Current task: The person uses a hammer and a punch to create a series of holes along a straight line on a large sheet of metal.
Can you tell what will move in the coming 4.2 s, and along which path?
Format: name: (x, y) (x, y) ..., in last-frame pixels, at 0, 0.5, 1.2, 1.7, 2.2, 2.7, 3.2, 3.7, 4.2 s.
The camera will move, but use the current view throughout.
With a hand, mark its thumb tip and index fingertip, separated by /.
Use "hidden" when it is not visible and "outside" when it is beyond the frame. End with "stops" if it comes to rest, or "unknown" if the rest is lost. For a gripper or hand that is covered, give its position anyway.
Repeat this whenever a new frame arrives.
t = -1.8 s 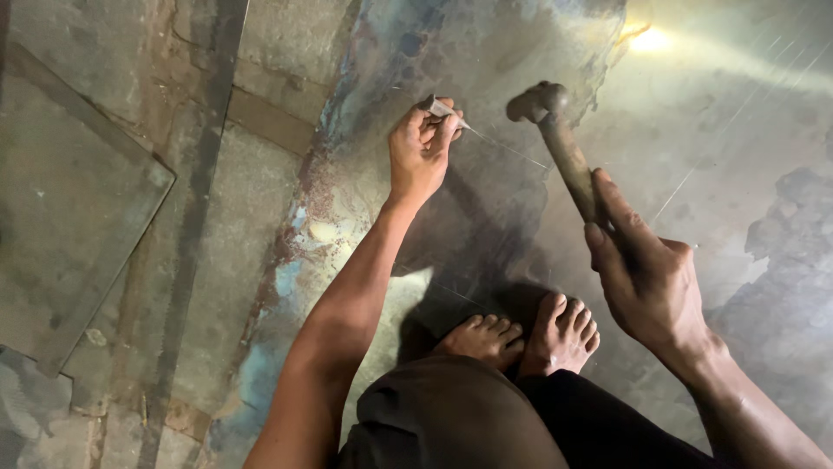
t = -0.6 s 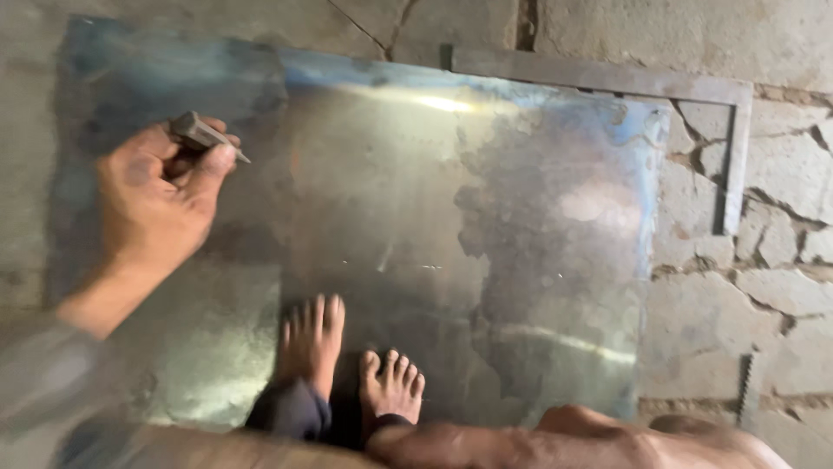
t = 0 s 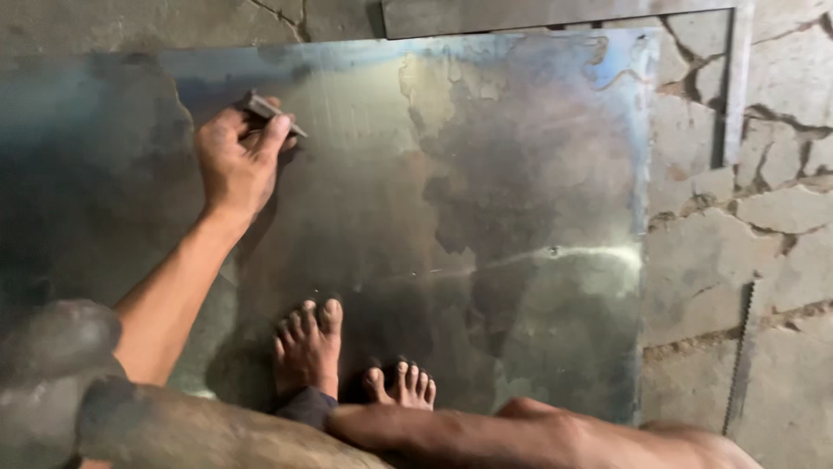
ball-peen hammer with wooden handle: (221, 433) (240, 303) (407, 132) (391, 162) (446, 155) (431, 155) (451, 154) (509, 132) (460, 88)
small pointed steel punch: (273, 115) (282, 102) (291, 93) (311, 108) (329, 96) (333, 94) (345, 92) (383, 26) (398, 38)
left hand: (284, 119)/(280, 108) (289, 105)/(290, 98) (303, 97)/(299, 93) (318, 109)/(309, 97) (339, 100)/(333, 96) (356, 101)/(350, 93) (357, 99)/(351, 93) (391, 30)/(387, 23) (411, 38)/(406, 18)
right hand: (490, 355)/(508, 256) (414, 256)/(433, 169) (420, 191)/(428, 134) (412, 207)/(417, 142) (460, 208)/(469, 152) (450, 198)/(456, 145) (463, 206)/(477, 147) (509, 179)/(531, 132) (481, 131)/(496, 79)

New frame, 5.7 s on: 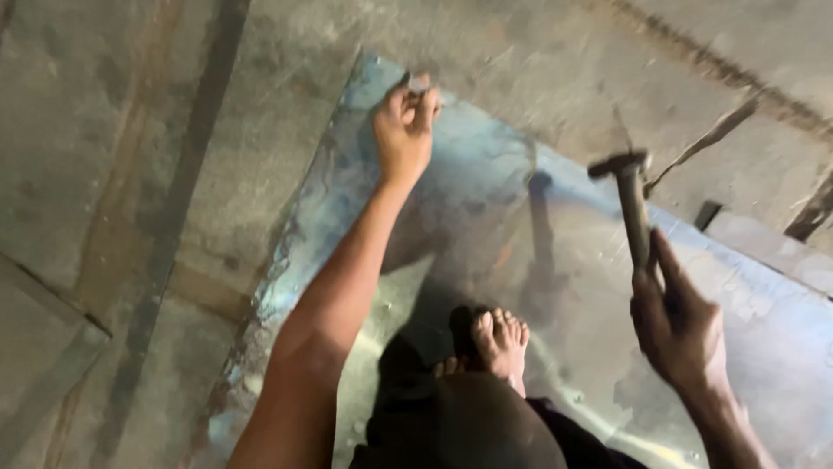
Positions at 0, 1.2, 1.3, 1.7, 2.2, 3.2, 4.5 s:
ball-peen hammer with wooden handle: (638, 234) (472, 145) (444, 147) (368, 130) (412, 145) (414, 155) outside
small pointed steel punch: (419, 89) (314, 108) (314, 107) (328, 109) (321, 117) (336, 130) (711, 201)
left hand: (429, 86)/(424, 76) (318, 107)/(311, 97) (320, 108)/(316, 99) (336, 114)/(330, 108) (327, 117)/(321, 107) (346, 130)/(339, 121) (716, 214)/(713, 199)
right hand: (641, 280)/(660, 234) (481, 186)/(492, 127) (460, 193)/(463, 133) (401, 166)/(382, 114) (433, 185)/(425, 129) (443, 204)/(438, 144) (809, 464)/outside

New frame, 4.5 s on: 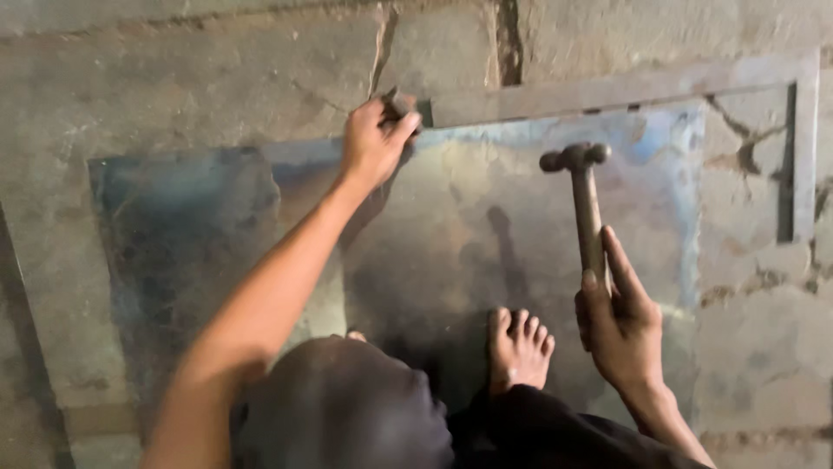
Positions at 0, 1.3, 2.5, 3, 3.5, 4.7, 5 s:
ball-peen hammer with wooden handle: (588, 232) (738, 195) (780, 232) (793, 233) (795, 233) (832, 215) (803, 231)
small pointed steel punch: (402, 108) (617, 91) (664, 137) (672, 123) (676, 141) (711, 144) (703, 143)
left hand: (411, 115)/(407, 105) (624, 97)/(625, 89) (671, 145)/(672, 135) (680, 128)/(676, 125) (680, 140)/(668, 138) (708, 154)/(713, 145) (709, 148)/(701, 136)
right hand: (583, 278)/(604, 228) (736, 235)/(763, 195) (765, 265)/(799, 238) (780, 272)/(817, 240) (787, 267)/(822, 240) (817, 250)/outside (789, 268)/(825, 237)

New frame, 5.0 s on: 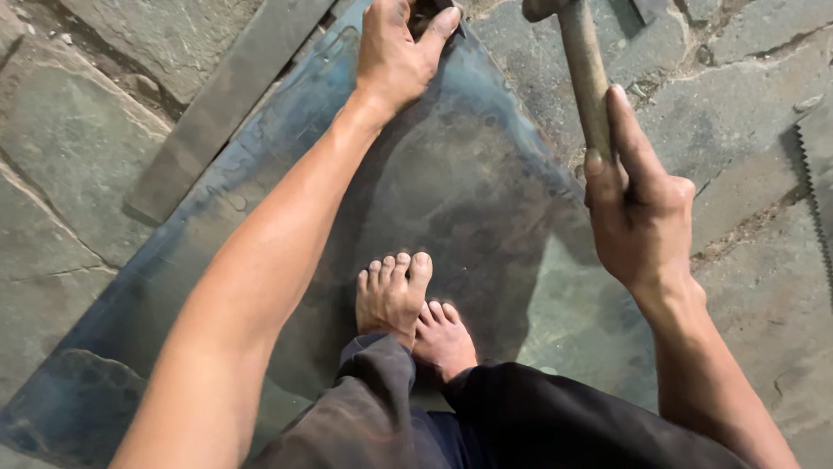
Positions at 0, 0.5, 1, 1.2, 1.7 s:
ball-peen hammer with wooden handle: (591, 98) (563, 92) (575, 155) (577, 191) outside
small pointed steel punch: (446, 9) (463, 14) (536, 185) (553, 200) hidden
left hand: (455, 12)/outside (467, 30)/(459, 13) (513, 184)/(502, 163) (427, 142)/(433, 131) (328, 204)/(325, 187)
right hand: (597, 159)/(620, 93) (603, 149)/(608, 83) (555, 185)/(551, 159) (550, 213)/(541, 196) (830, 30)/outside

